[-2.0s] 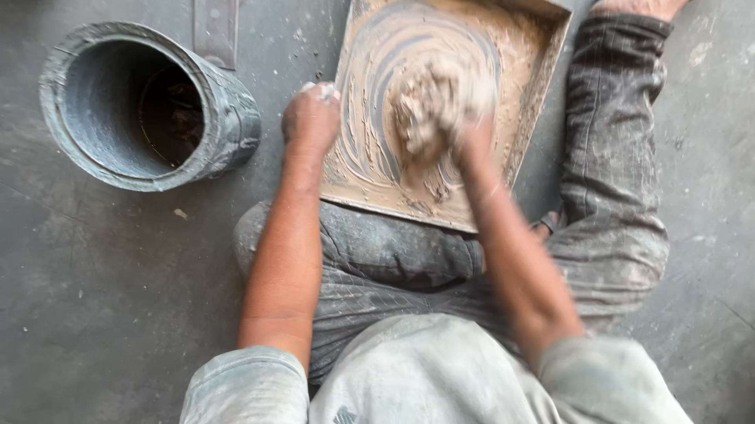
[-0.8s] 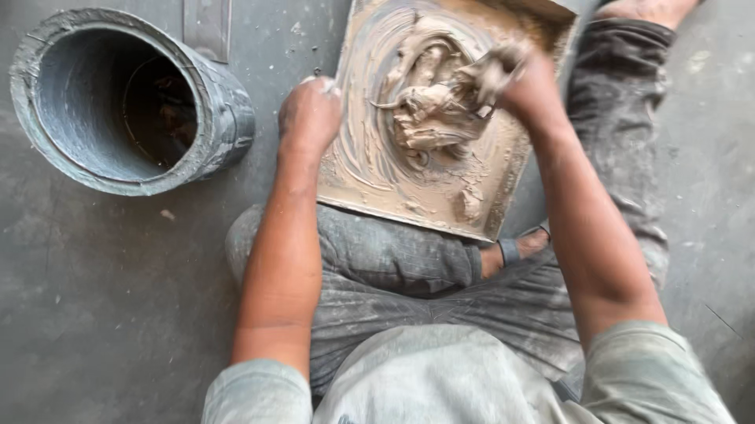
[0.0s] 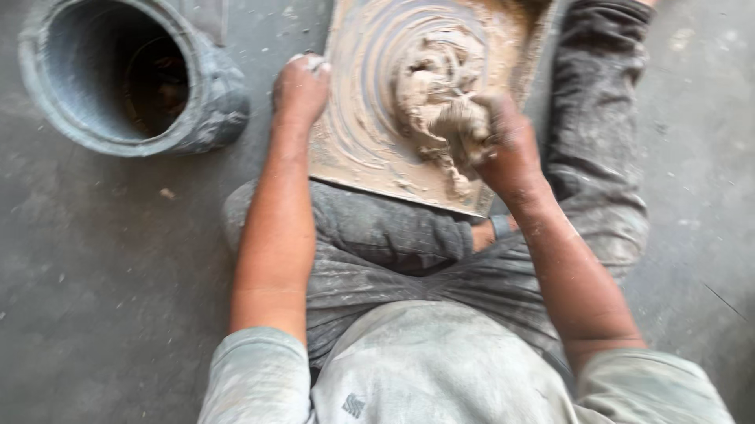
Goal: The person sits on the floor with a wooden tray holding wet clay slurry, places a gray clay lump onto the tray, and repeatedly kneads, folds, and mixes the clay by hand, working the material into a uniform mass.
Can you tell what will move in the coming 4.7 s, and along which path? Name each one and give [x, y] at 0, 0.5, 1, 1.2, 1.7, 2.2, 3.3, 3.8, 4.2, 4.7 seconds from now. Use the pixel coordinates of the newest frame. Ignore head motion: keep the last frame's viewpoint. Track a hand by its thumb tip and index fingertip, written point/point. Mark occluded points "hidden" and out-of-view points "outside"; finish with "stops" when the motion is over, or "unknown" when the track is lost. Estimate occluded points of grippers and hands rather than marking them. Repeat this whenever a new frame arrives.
wet gray-beige clay lump: [441, 97] [431, 102] [429, 102] [431, 93] [425, 91] [416, 96] [400, 93] [426, 97] [443, 101] [428, 76]
left hand: [327, 65]/[323, 63] [325, 66]/[316, 76] [325, 71]/[315, 78] [324, 69]/[317, 69] [325, 69]/[317, 71] [323, 65]/[317, 71] [319, 76]/[310, 78] [325, 58]/[317, 62] [328, 60]/[321, 64] [330, 69]/[318, 73]
right hand: [444, 136]/[464, 112] [372, 50]/[362, 45] [483, 68]/[485, 42] [471, 138]/[477, 113] [434, 103]/[445, 83] [408, 161]/[401, 147] [367, 30]/[374, 10] [419, 160]/[413, 155] [449, 106]/[452, 71] [355, 15]/outside

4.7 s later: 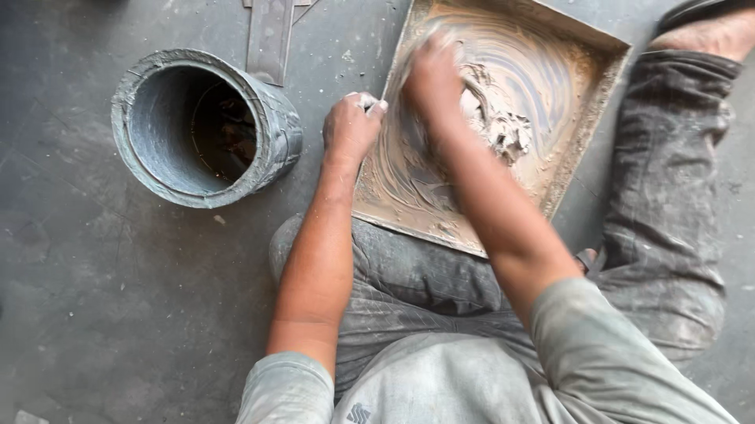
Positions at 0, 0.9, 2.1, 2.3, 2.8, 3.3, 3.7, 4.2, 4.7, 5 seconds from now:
wet gray-beige clay lump: [484, 118] [470, 151] [450, 133] [467, 121] [517, 140] [483, 117] [464, 115] [500, 145] [478, 132] [475, 129]
left hand: [383, 102]/[370, 104] [381, 104]/[372, 105] [374, 107]/[364, 109] [377, 100]/[367, 98] [380, 101]/[370, 104] [379, 118]/[371, 125] [378, 114]/[371, 120] [385, 98]/[375, 101] [384, 107]/[374, 111] [378, 115]/[369, 118]
right hand: [415, 54]/[420, 35] [448, 132]/[445, 127] [442, 149]/[432, 119] [443, 187]/[435, 168] [544, 134]/[571, 116] [529, 110]/[547, 88] [408, 120]/[408, 89] [506, 201]/[503, 160] [466, 171]/[464, 139] [510, 57]/[511, 48]

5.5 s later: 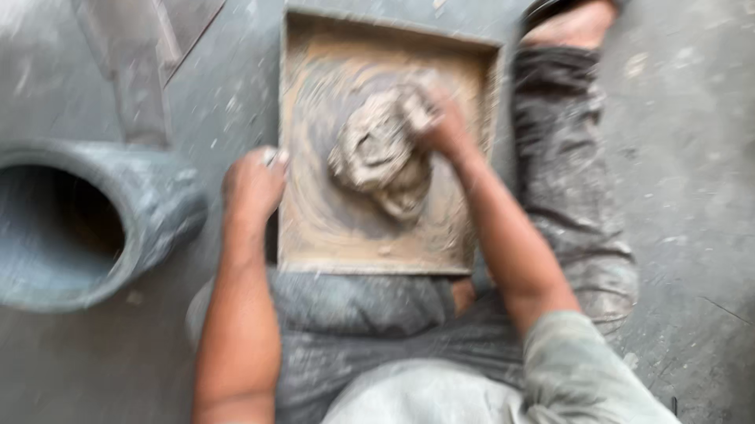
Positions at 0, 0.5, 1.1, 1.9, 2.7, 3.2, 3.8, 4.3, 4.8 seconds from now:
wet gray-beige clay lump: [383, 147] [385, 162] [382, 148] [398, 153] [396, 135] [395, 131] [405, 131] [402, 136] [407, 149]
left hand: [285, 157]/[280, 162] [284, 144]/[278, 147] [290, 159]/[286, 165] [291, 146]/[285, 151] [288, 138]/[282, 135] [289, 159]/[284, 158] [290, 143]/[286, 141] [289, 140]/[284, 142] [290, 140]/[275, 139]
right hand: [414, 103]/[411, 87] [345, 215]/[336, 206] [334, 98]/[335, 63] [402, 213]/[398, 179] [373, 236]/[348, 226] [337, 149]/[335, 119] [365, 220]/[344, 197] [372, 219]/[354, 201] [392, 68]/[395, 56]

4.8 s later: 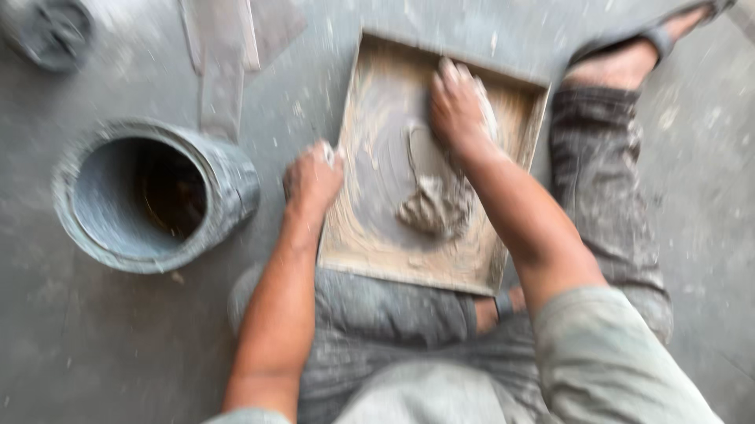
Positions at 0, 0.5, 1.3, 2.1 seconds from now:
wet gray-beige clay lump: [446, 171] [438, 193] [434, 188] [415, 195]
right hand: [442, 96]/[447, 85] [441, 237]/[445, 211] [468, 118]/[456, 112] [407, 207]/[421, 182]

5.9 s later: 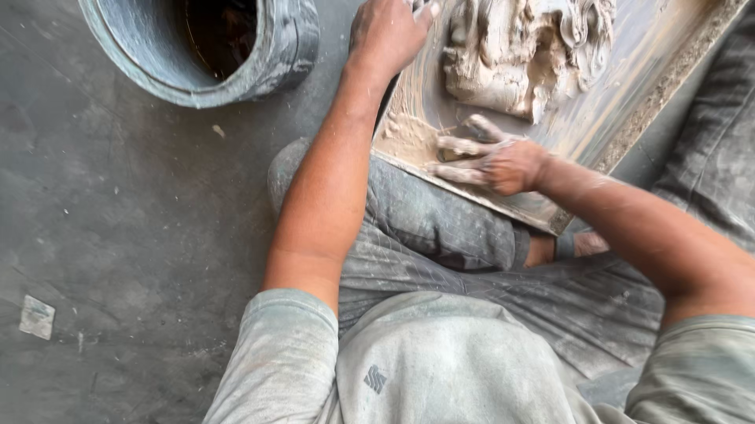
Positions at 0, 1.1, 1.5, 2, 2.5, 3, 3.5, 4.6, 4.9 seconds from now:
wet gray-beige clay lump: [525, 49] [554, 25] [554, 2] [546, 6] [560, 1] [541, 54] [523, 67] [523, 67] [546, 81]
left hand: [438, 5]/outside [429, 11]/outside [426, 19]/[423, 2] [432, 8]/outside [426, 13]/outside outside [432, 8]/outside [430, 9]/outside outside
right hand: [480, 177]/[434, 173] [505, 143]/[486, 124] outside [461, 78]/[466, 56] outside [527, 117]/[560, 82] [470, 77]/[488, 65] outside [512, 160]/[513, 124]

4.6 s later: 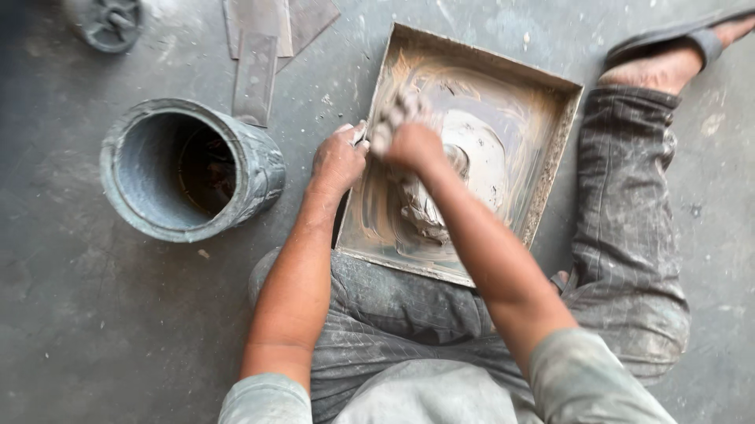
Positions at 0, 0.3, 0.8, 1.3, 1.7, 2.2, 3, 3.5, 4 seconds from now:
wet gray-beige clay lump: [446, 171] [465, 179] [443, 164] [453, 164] [453, 149] [444, 150] [446, 152] [458, 151] [463, 150]
left hand: [367, 142]/[364, 122] [369, 135]/[366, 116] [366, 150]/[365, 134] [366, 127]/[366, 111] [367, 136]/[364, 123] [367, 141]/[363, 125] [359, 162]/[363, 137] [363, 145]/[365, 124] [363, 140]/[365, 122]
right hand: [370, 130]/[375, 105] [457, 242]/[448, 213] [383, 99]/[394, 56] [405, 233]/[384, 219] [447, 195]/[442, 172] [363, 161]/[369, 137] [398, 124]/[401, 94] [398, 221]/[380, 197] [455, 221]/[434, 183]

